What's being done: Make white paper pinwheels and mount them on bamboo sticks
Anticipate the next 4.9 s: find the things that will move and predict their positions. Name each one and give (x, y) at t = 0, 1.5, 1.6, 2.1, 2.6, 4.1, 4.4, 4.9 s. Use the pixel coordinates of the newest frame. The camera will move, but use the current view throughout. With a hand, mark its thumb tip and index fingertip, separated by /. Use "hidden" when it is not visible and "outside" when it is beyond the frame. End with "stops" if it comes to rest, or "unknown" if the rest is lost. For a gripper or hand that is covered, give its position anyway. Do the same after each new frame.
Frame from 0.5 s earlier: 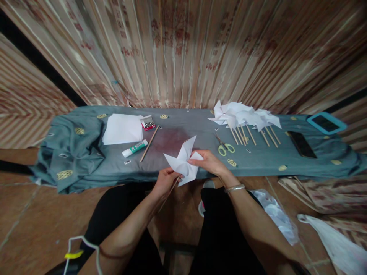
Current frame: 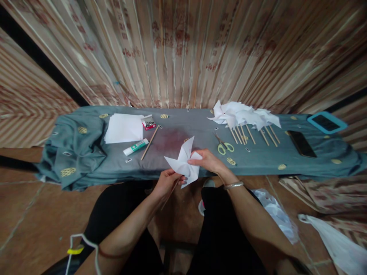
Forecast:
white paper pinwheel on a bamboo stick: (185, 163) (177, 164) stops
left hand: (187, 173)/(184, 174) (179, 177)/(182, 177) (181, 176)/(182, 177) (180, 183)/(182, 183) (180, 184)/(185, 186) (182, 182)/(186, 190) (181, 184)/(186, 187) (181, 184)/(185, 186)
right hand: (187, 163)/(191, 162) (179, 163)/(183, 161) stops

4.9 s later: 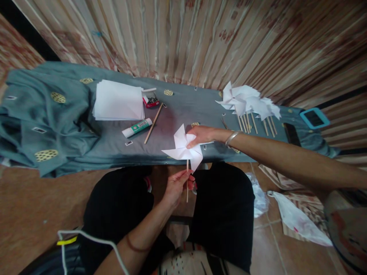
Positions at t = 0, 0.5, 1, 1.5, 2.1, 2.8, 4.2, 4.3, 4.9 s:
white paper pinwheel on a bamboo stick: (186, 149) (186, 149) (186, 148) (186, 147) (191, 133) (210, 74) (219, 89) (216, 90) (227, 108)
left hand: (194, 171)/(194, 172) (193, 170)/(194, 172) (193, 169)/(195, 172) (193, 169)/(195, 172) (196, 163)/(194, 161) (214, 116)/(208, 112) (206, 128)/(205, 127) (205, 128)/(204, 127) (211, 140)/(207, 140)
right hand: (188, 149)/(189, 147) (188, 148)/(192, 144) (188, 148)/(193, 144) (188, 148)/(191, 143) (207, 116)/(206, 108) (202, 135)/(197, 137) (218, 121)/(212, 118) (224, 119)/(217, 119) (245, 111)/(244, 106)

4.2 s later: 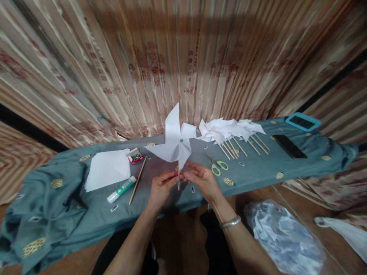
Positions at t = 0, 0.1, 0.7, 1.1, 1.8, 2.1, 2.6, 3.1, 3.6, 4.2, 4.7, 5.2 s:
white paper pinwheel on a bamboo stick: (180, 142) (179, 142) (195, 152) (184, 146) (185, 146) (185, 147) (185, 148) (188, 148) (189, 149) (184, 148) (194, 154) (185, 150)
left hand: (180, 177)/(180, 175) (180, 177)/(179, 176) (189, 187)/(188, 187) (183, 181)/(183, 179) (182, 182)/(182, 179) (183, 182)/(183, 181) (182, 182)/(183, 179) (185, 184)/(184, 182) (184, 186)/(183, 184) (182, 184)/(181, 183) (186, 191)/(187, 189) (181, 185)/(181, 182)
right hand: (184, 172)/(183, 166) (191, 166)/(189, 164) (209, 152)/(212, 144) (188, 181)/(188, 166) (197, 169)/(191, 163) (208, 160)/(208, 155) (188, 177)/(187, 169) (205, 161)/(204, 154) (210, 158)/(210, 150) (196, 169)/(195, 166) (211, 156)/(214, 146) (188, 178)/(192, 163)

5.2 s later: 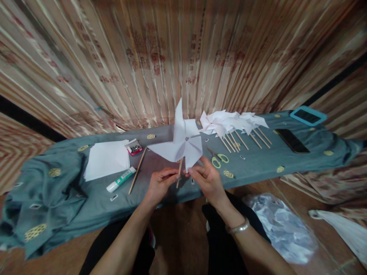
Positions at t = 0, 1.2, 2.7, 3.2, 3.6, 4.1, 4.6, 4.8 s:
right hand: (188, 169)/(192, 155) (196, 160)/(197, 150) (205, 157)/(207, 148) (187, 173)/(184, 171) (211, 158)/(213, 153) (189, 176)/(186, 173) (204, 158)/(204, 152) (201, 159)/(201, 154)

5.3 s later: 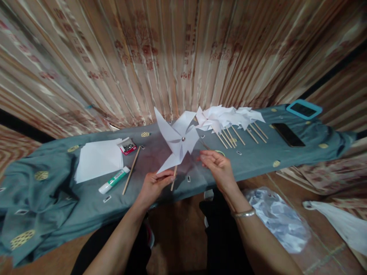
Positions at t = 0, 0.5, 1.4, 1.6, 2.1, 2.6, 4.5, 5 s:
white paper pinwheel on a bamboo stick: (182, 141) (179, 138) (185, 106) (191, 104) (200, 117) (200, 121) stops
left hand: (175, 178)/(176, 177) (176, 174)/(176, 174) (179, 165)/(179, 160) (178, 166)/(178, 164) (174, 167)/(175, 168) (174, 168)/(176, 168) (140, 175)/(114, 154) (140, 174)/(117, 152)
right hand: (199, 155)/(199, 154) (179, 180)/(176, 175) (192, 152)/(194, 158) (205, 142)/(206, 147) (213, 143)/(214, 147) (214, 144)/(217, 146) unknown

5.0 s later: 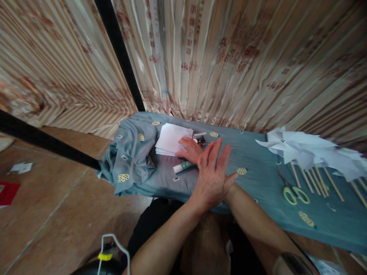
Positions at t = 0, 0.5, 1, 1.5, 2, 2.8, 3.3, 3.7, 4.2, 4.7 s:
white square paper sheet: (174, 138) (185, 126) (269, 153) (249, 193) (247, 180) (242, 176) (241, 176) (241, 177) (241, 177) (236, 177)
left hand: (238, 175)/(230, 146) (236, 175)/(226, 146) (235, 173)/(228, 146) (225, 186)/(234, 187) (238, 190)/(237, 178) (231, 186)/(234, 179) (230, 185)/(232, 179) (230, 184)/(232, 178) (236, 190)/(238, 180) (244, 212)/(246, 189)
right hand: (176, 154)/(178, 142) (198, 128)/(195, 132) (286, 164)/(278, 162) (269, 206)/(260, 199) (258, 192)/(251, 184) (251, 179)/(249, 172) (251, 179)/(243, 172) (250, 179)/(241, 175) stops

